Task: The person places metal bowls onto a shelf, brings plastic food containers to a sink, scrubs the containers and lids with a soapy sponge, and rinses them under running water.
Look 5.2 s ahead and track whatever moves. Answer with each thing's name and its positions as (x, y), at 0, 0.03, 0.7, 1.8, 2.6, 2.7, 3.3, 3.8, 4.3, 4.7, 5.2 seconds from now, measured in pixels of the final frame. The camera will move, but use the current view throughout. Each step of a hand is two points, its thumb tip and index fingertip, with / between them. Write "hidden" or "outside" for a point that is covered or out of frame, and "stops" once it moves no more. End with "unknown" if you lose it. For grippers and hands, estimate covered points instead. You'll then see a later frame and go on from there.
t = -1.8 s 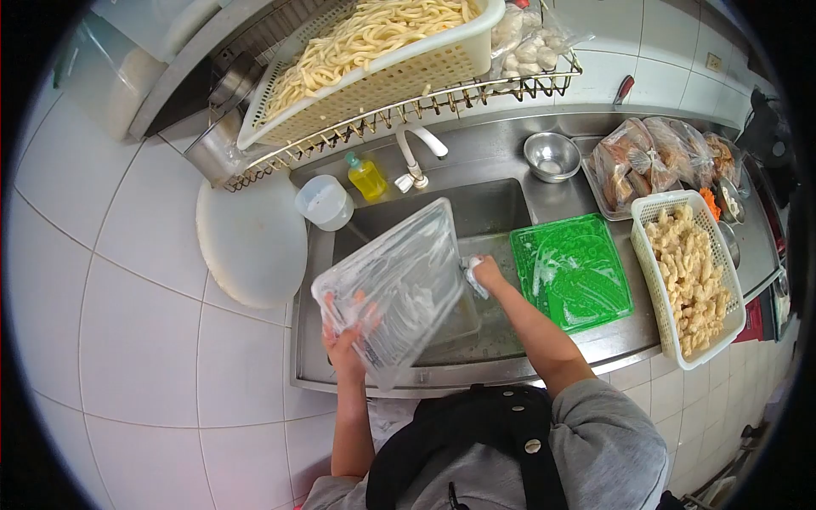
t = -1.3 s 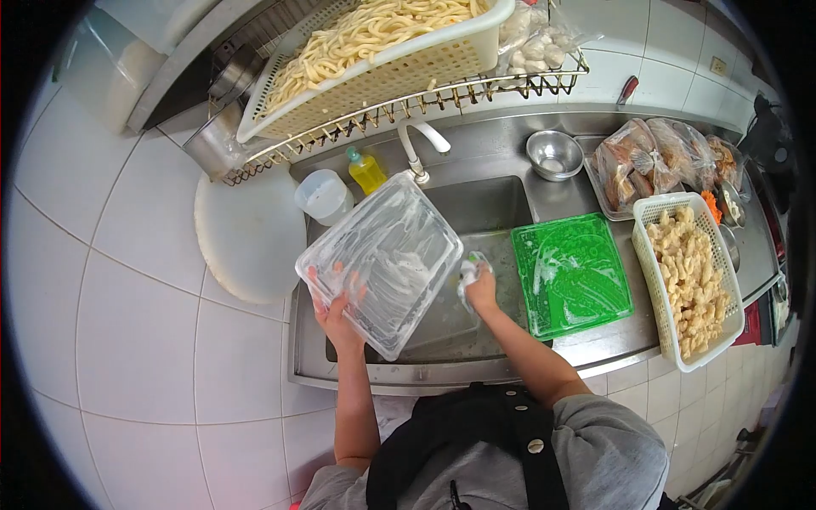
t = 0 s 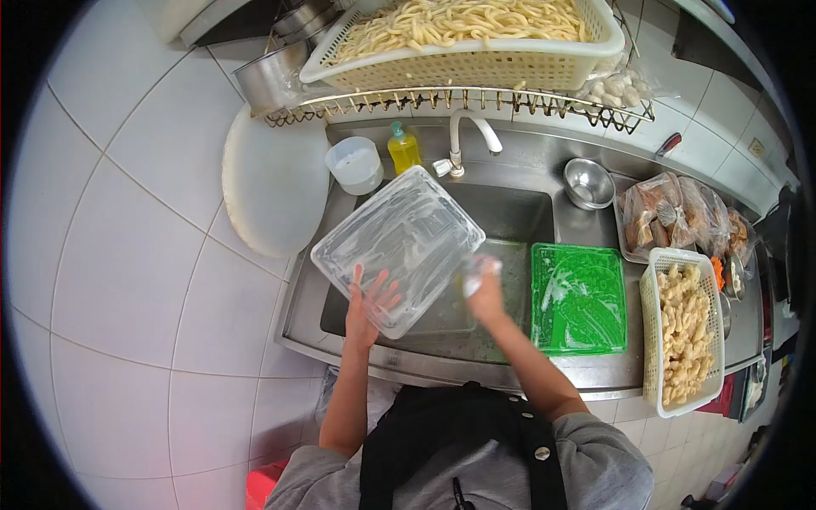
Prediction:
clear rectangular plastic lid: (399, 250) (403, 251) (433, 253) (418, 253) (572, 300) (568, 299) (527, 310) stops
soapy sponge: (476, 274) (459, 284) (427, 246) (496, 224) (563, 298) (563, 296) (433, 169) (431, 165) (430, 166) (429, 166) (432, 157)
deep clear plastic container: (440, 312) (440, 312) (440, 312) (440, 312) (440, 312) (440, 312) (409, 278) (408, 227) (415, 221) (409, 216) (380, 204)
left hand: (348, 284)/(360, 265) (354, 283)/(366, 264) (368, 288)/(387, 268) (347, 283)/(366, 262) (525, 286)/(519, 286) (501, 282)/(497, 285) (379, 310)/(368, 309) (418, 279)/(415, 284) (422, 281)/(425, 284) (424, 279)/(427, 280) (403, 254)/(397, 260)
right hand: (467, 272)/(471, 260) (452, 282)/(454, 267) (421, 272)/(411, 247) (487, 235)/(483, 205) (557, 304)/(559, 281) (558, 300)/(558, 280) (431, 176)/(428, 156) (439, 164)/(428, 159) stops

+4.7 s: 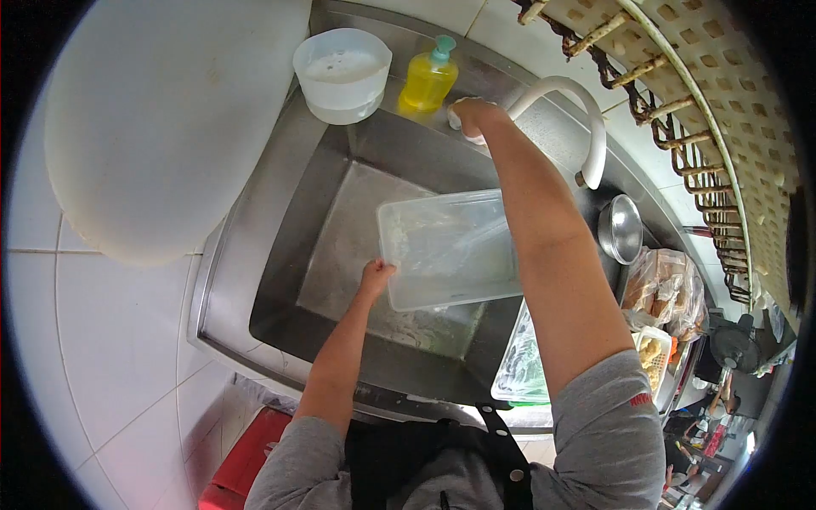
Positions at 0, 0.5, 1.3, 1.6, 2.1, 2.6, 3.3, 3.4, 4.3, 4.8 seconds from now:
soapy sponge: (459, 119) (468, 108) (469, 104) (471, 103) (477, 114) (497, 168) (329, 371) (385, 323) (431, 286) (412, 352)
deep clear plastic container: (449, 250) (423, 254) (452, 247) (434, 234) (365, 249) (365, 346) (391, 382) (388, 382) (422, 417) (434, 435)
white tap knob: (468, 119) (471, 116) (473, 112) (474, 110) (476, 117) (481, 131) stops
left hand: (393, 263)/(394, 262) (380, 240)/(369, 243) (396, 266)/(398, 259) (365, 244)/(365, 244) (325, 272)/(327, 284) (274, 358)/(288, 354) (304, 403)/(296, 391) (305, 408)/(299, 396) (342, 443)/(338, 431) (354, 448)/(343, 450)
right hand: (476, 125)/(460, 117) (471, 129)/(457, 110) (472, 132)/(454, 104) (466, 128)/(453, 103) (465, 124)/(456, 103) (486, 172)/(496, 143) (339, 384)/(324, 374) (390, 337)/(380, 325) (425, 301)/(423, 279) (407, 358)/(413, 335)

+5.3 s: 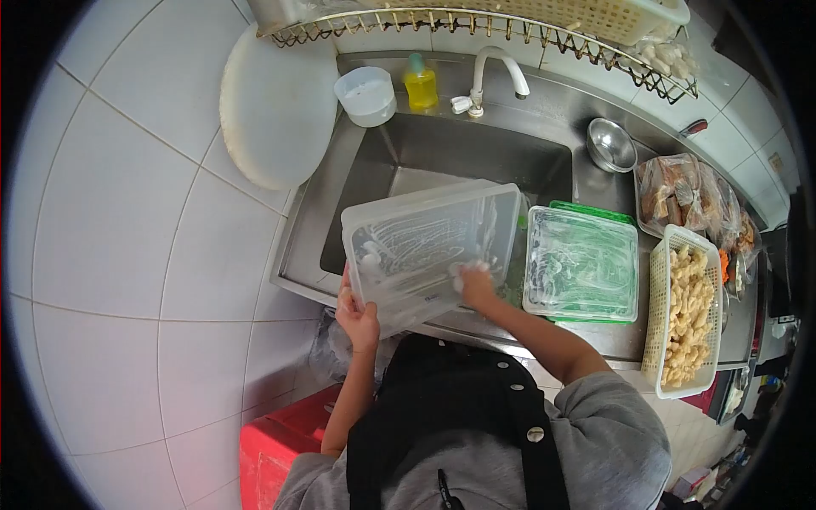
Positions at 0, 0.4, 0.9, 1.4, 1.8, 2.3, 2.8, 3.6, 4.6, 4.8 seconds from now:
soapy sponge: (467, 274) (397, 301) (354, 251) (414, 152) (398, 169) (393, 154) (473, 162) (392, 266) (401, 261) (410, 263)
deep clear plastic container: (430, 254) (430, 240) (416, 222) (414, 241) (418, 237) (448, 217) (419, 219) (431, 198) (402, 256) (400, 267)
left hand: (368, 301)/(361, 286) (388, 268)/(382, 271) (355, 276)/(344, 246) (362, 286)/(354, 267) (338, 268)/(335, 248) (356, 254)/(360, 229) (341, 269)/(341, 241) (388, 242)/(378, 220) (347, 306)/(347, 302) (340, 316)/(338, 311)
right hand: (461, 284)/(458, 270) (381, 290)/(370, 283) (363, 266)/(342, 245) (402, 168)/(396, 148) (406, 187)/(388, 174) (416, 157)/(396, 157) (481, 176)/(464, 173) (384, 258)/(376, 245) (406, 269)/(399, 261) (418, 265)/(407, 257)

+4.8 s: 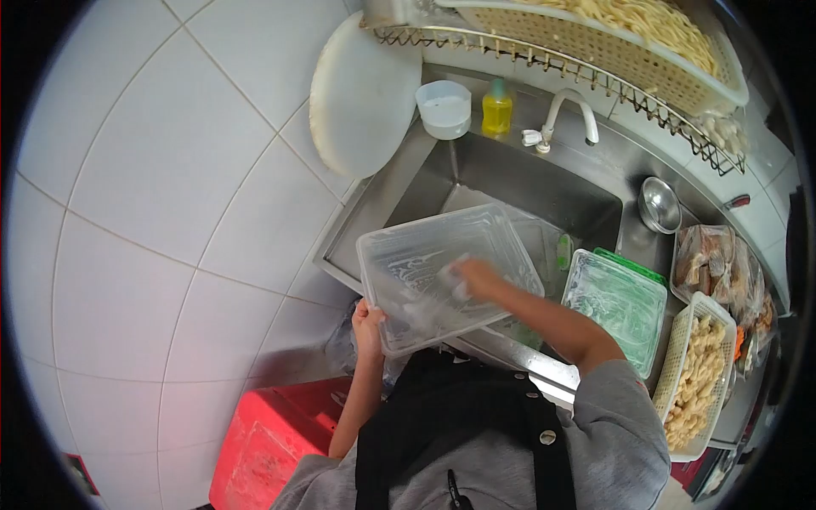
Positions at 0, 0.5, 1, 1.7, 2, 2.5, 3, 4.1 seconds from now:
soapy sponge: (455, 277) (398, 324) (371, 271) (403, 293) (416, 272) (516, 228) (463, 290) (468, 266)
deep clear plastic container: (449, 277) (448, 287) (449, 289) (437, 268) (456, 272) (470, 270) (480, 250) (496, 244)
left hand: (380, 309)/(380, 304) (377, 326)/(376, 314) (373, 321)/(374, 307) (380, 299)/(372, 290) (401, 309)/(396, 296) (419, 300)/(419, 286) (446, 274)/(442, 266) (423, 225)/(411, 253)
right hand: (462, 280)/(454, 270) (399, 317)/(395, 312) (370, 275)/(364, 262) (407, 295)/(396, 284) (423, 277)/(415, 258) (514, 237)/(505, 229) (459, 290)/(454, 281) (463, 264)/(462, 249)

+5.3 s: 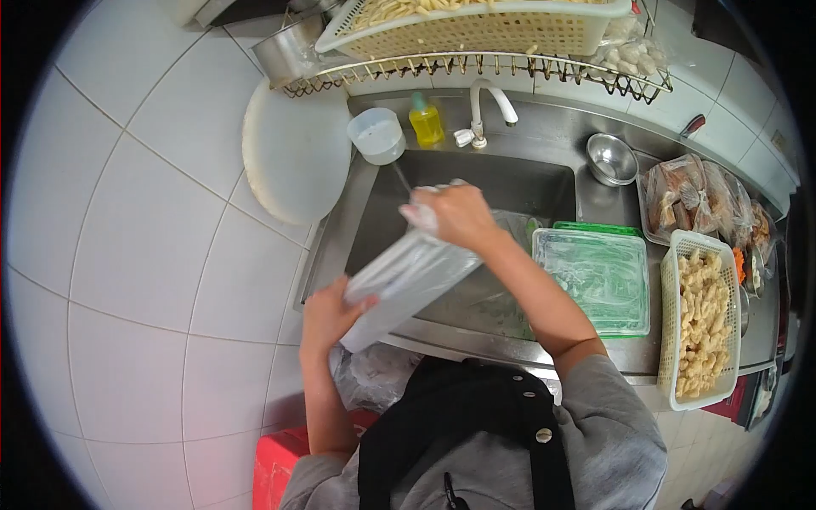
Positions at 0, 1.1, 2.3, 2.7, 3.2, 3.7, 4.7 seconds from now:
soapy sponge: (423, 210) (450, 175) (413, 191) (466, 166) (477, 167) (510, 198) hidden
deep clear plastic container: (411, 278) (388, 240) (427, 238) (405, 210) (409, 232) (416, 229) (549, 286)
left hand: (368, 288)/(344, 301) (324, 263)/(323, 279) (360, 229)/(363, 223) (319, 227)/(333, 223) (314, 233)/(338, 230) (321, 253)/(339, 234) (523, 327)/(507, 286)
right hand: (408, 207)/(427, 205) (428, 184)/(428, 171) (400, 204)/(401, 177) (445, 182)/(452, 161) (466, 164)/(461, 158) (518, 195)/(513, 190) (535, 298)/(514, 287)

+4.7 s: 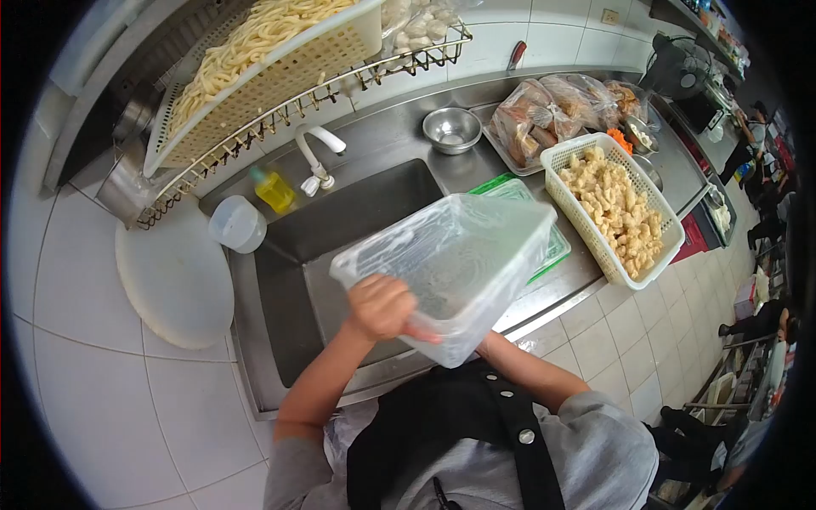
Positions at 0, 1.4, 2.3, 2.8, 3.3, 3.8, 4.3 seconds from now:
soapy sponge: hidden (398, 336) (398, 327) (295, 343) (314, 253) (284, 282) (337, 285)
deep clear plastic container: (446, 274) (487, 228) stops
shallow clear plastic lid: hidden (396, 279) (308, 271) (297, 292) (312, 307) (358, 291) (296, 307)
left hand: (438, 327)/(401, 302) (385, 315)/(385, 319) (268, 307)/(263, 297) (274, 356)/(278, 357) (288, 374)/(300, 374) (309, 355)/(322, 359) (264, 369)/(281, 368)
right hand: (442, 291)/(419, 293) (398, 332)/(396, 324) (388, 330)/(386, 319) (302, 344)/(288, 335) (304, 265)/(297, 254) (298, 295)/(272, 284) (335, 303)/(325, 297)

